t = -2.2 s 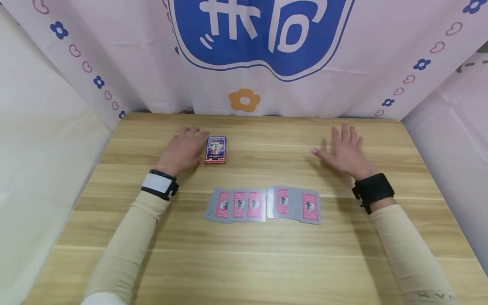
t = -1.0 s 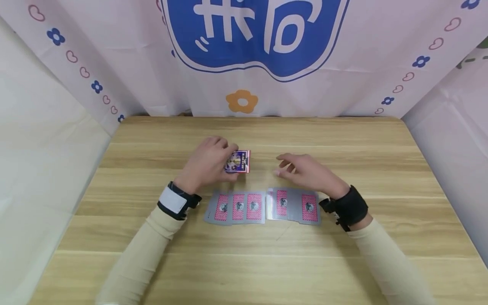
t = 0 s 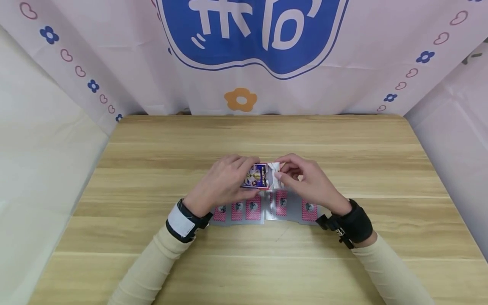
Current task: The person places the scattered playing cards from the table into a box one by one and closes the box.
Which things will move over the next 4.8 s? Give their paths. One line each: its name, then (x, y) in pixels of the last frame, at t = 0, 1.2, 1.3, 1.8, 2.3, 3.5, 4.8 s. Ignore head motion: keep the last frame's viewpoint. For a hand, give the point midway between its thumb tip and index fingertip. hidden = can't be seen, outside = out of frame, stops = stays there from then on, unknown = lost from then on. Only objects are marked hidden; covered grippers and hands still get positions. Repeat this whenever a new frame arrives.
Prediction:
right hand: (270, 170) (261, 177) (261, 178) (264, 179) (265, 182) (300, 200) (303, 198)

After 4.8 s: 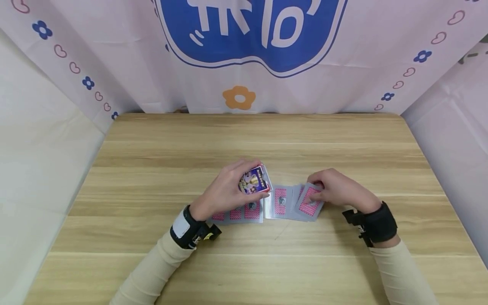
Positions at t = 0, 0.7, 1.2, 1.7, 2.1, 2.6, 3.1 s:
purple playing card box: (253, 180) (258, 190) (262, 194) (263, 192) (259, 188) (261, 190) (263, 193)
pink-backed playing card: (311, 201) (299, 188) (293, 184) (283, 186) (278, 182) (278, 186) (279, 189)
left hand: (258, 180) (263, 189) (266, 192) (266, 189) (263, 185) (265, 189) (267, 192)
right hand: (301, 197) (290, 182) (284, 179) (270, 183) (282, 171) (279, 182) (271, 188)

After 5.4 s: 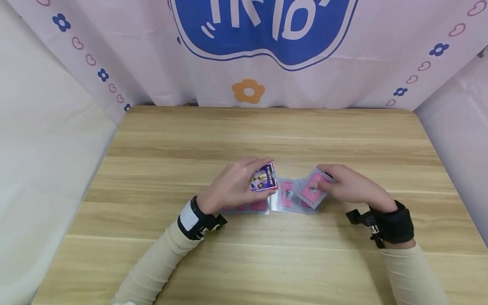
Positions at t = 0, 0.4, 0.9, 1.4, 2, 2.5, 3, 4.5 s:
purple playing card box: (263, 178) (262, 182) (267, 187) (271, 186) (266, 187) (269, 187) (270, 187) (259, 190)
pink-backed playing card: hidden (309, 177) (302, 180) (293, 182) (285, 182) (285, 184) (286, 183) hidden
left hand: (267, 178) (267, 181) (272, 186) (273, 185) (270, 185) (273, 186) (273, 186) (262, 189)

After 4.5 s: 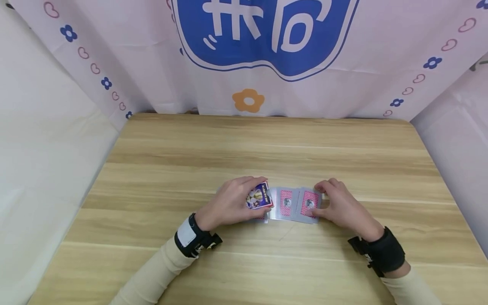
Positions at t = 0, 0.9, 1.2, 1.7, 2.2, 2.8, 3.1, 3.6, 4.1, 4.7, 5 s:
pink-backed playing card: (310, 204) (306, 202) (301, 189) (287, 188) (279, 192) (275, 194) (276, 198) (276, 200) hidden hidden hidden
right hand: (305, 201) (303, 196) (296, 186) (283, 184) (273, 195) (276, 193) (270, 198) (268, 201) (277, 191) (304, 201) (306, 203)

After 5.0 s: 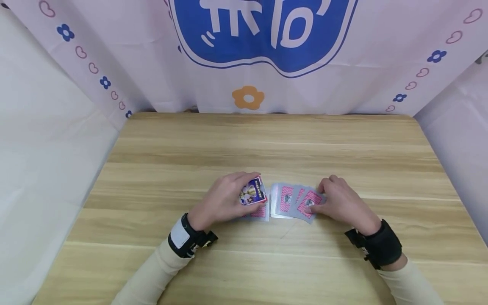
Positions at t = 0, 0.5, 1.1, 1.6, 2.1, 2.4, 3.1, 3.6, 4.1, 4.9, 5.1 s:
purple playing card box: (252, 192) (252, 192) (255, 194) (255, 196) (258, 198) (257, 196) (259, 201) stops
pink-backed playing card: (310, 203) (314, 203) (296, 190) (285, 186) (278, 192) (274, 192) (274, 199) (275, 200) hidden hidden hidden
left hand: (255, 190) (255, 191) (257, 193) (258, 195) (260, 196) (259, 195) (262, 200) stops
right hand: (307, 202) (309, 201) (290, 183) (279, 180) (268, 191) (273, 187) (267, 198) (266, 199) (291, 191) (303, 198) (303, 199)

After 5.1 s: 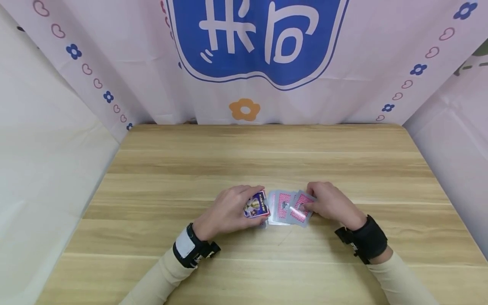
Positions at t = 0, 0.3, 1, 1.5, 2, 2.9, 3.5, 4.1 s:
pink-backed playing card: (302, 208) (294, 198) (285, 195) (276, 197) (272, 199) (273, 204) (272, 206) hidden
right hand: (299, 204) (291, 192) (282, 190) (273, 194) (274, 192) (267, 202) (263, 205) (285, 198)

